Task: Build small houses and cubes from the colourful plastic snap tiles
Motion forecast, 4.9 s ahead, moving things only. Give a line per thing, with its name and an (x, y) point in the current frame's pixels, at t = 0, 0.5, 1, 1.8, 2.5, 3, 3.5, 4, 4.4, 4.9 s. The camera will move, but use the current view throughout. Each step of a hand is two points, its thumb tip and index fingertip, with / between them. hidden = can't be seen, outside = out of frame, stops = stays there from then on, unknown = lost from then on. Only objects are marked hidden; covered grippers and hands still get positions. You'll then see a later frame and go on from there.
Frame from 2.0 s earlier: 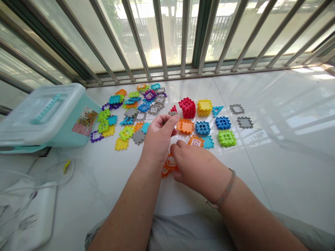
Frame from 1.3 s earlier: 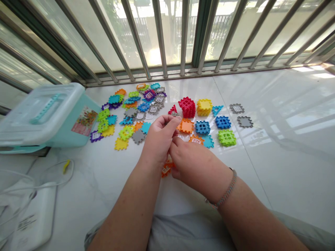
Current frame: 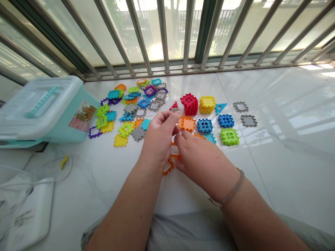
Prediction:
small stack of orange window tiles: (174, 151) (174, 149) (180, 122) (171, 130) (171, 135) (173, 137) (172, 135) (170, 138) stops
left hand: (184, 111)/(175, 118) (180, 109)/(171, 116) (173, 101)/(171, 109) (170, 101)/(174, 112) (172, 104)/(185, 118) (173, 106)/(184, 119) (164, 98)/(188, 111) (165, 103)/(185, 115) (167, 104)/(183, 115) (166, 106)/(179, 114)
right hand: (182, 149)/(178, 144) (181, 151)/(179, 146) (185, 132)/(184, 113) (177, 138)/(169, 121) (175, 143)/(168, 123) (175, 145)/(170, 129) (173, 144)/(173, 129) (172, 146)/(171, 132) (172, 147)/(169, 132) (172, 146)/(166, 128)

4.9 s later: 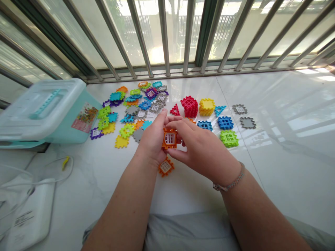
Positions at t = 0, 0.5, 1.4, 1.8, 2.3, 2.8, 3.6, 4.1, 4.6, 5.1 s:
small stack of orange window tiles: (170, 139) (170, 139) (171, 139) (172, 139) (172, 140) (172, 140) (172, 141) (173, 142) (175, 134) (187, 122)
left hand: (167, 108)/(179, 116) (169, 105)/(181, 115) (171, 109)/(181, 120) (175, 110)/(180, 123) (174, 110)/(181, 123) (175, 109)/(181, 123) (180, 110)/(180, 126) (180, 112)/(181, 126) (172, 103)/(179, 117) (191, 110)/(187, 123)
right hand: (172, 147)/(167, 130) (172, 148)/(174, 145) (172, 148)/(176, 145) (172, 149)/(175, 144) (172, 148)/(175, 145) (172, 149)/(175, 145) (174, 148)/(174, 146) (174, 149)/(174, 145) (180, 140)/(181, 141) (186, 125)/(190, 130)

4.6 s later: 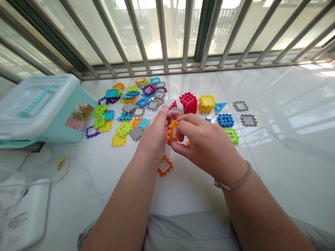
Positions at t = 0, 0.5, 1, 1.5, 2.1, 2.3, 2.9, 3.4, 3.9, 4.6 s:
small stack of orange window tiles: (173, 132) (186, 120) (183, 117) (182, 117) (181, 120) (180, 120) (176, 117) (178, 118) stops
grey window tile: (176, 112) hidden hidden hidden hidden hidden hidden (184, 106) stops
left hand: (169, 99)/(178, 114) (189, 107)/(186, 121) (187, 113)/(182, 121) (183, 111)/(181, 119) (185, 114)/(181, 121) (182, 114)/(179, 122) (183, 107)/(179, 117) (184, 105)/(182, 116) stops
right hand: (178, 139)/(180, 139) (185, 123)/(188, 128) (182, 125)/(185, 127) (182, 124)/(188, 127) (181, 127)/(185, 128) (181, 126)/(185, 129) (183, 125)/(186, 127) (183, 115)/(191, 116) (182, 115)/(186, 120) (183, 115)/(185, 123)

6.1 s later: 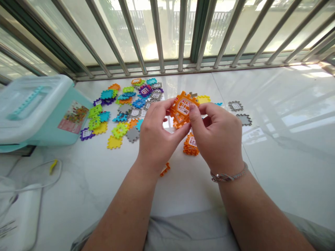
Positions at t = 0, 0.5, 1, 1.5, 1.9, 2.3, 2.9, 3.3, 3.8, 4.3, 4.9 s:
small stack of orange window tiles: (183, 109) (183, 109) (180, 109) (180, 109) (179, 110) (179, 111) (182, 112) (165, 106) (158, 123) (159, 122) (162, 118)
grey window tile: (192, 98) (193, 98) (193, 97) (191, 96) (189, 98) (190, 98) (188, 98) (220, 81) (254, 60) (242, 61) (207, 79)
left hand: (188, 123)/(180, 102) (191, 124)/(177, 98) (190, 121)/(180, 100) (189, 119)/(181, 101) (189, 119)/(180, 102) (188, 120)/(181, 104) (188, 121)/(181, 104) (175, 114)/(163, 109) (164, 127)/(157, 128) (161, 130)/(159, 127) (168, 126)/(164, 123)
right hand: (192, 107)/(192, 120) (192, 106)/(193, 117) (191, 108)/(193, 115) (188, 110)/(191, 110) (187, 112)/(190, 113) (187, 112)/(190, 113) (189, 108)/(189, 116) (234, 89)/(220, 91) (259, 94)/(255, 64) (251, 95)/(244, 60) (216, 98)/(206, 92)

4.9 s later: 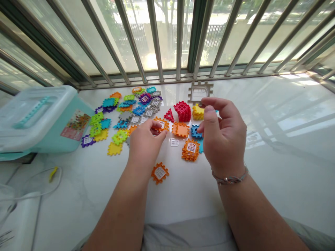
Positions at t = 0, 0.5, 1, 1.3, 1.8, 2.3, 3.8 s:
grey window tile: (200, 93) (178, 112) (174, 126) (175, 123) (175, 118) (236, 102) hidden
left hand: (167, 132)/(162, 130) (164, 124)/(159, 130) (175, 117)/(170, 123) (176, 120)/(167, 122) (176, 120)/(162, 120) (164, 114)/(154, 116) (151, 113)/(143, 117)
right hand: (208, 109)/(200, 103) (183, 121)/(183, 122) (178, 126)/(183, 120) (173, 132)/(176, 115) (177, 127)/(175, 109) (230, 109)/(249, 94) (224, 97)/(230, 91)

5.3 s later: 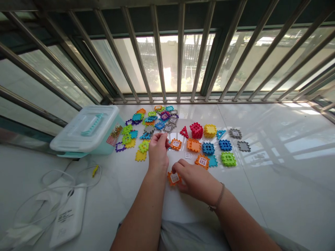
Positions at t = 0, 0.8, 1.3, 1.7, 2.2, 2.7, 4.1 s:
small stack of orange window tiles: (175, 144) (175, 144) (175, 144) (175, 144) (175, 144) (176, 144) (197, 146)
orange window tile: (174, 178) (204, 159) (202, 161) (201, 163) (200, 165) (200, 163) (202, 166)
left hand: (168, 133)/(163, 136) (172, 135)/(166, 137) (174, 135)/(168, 138) (174, 135)/(169, 138) (177, 140)/(175, 140) (180, 148)/(176, 141) (196, 152)/(202, 144)
right hand: (182, 183)/(176, 175) (207, 164)/(210, 160) (204, 168)/(209, 162) (205, 171)/(209, 165) (202, 172)/(200, 162) (201, 170)/(198, 160) (196, 149)/(199, 142)

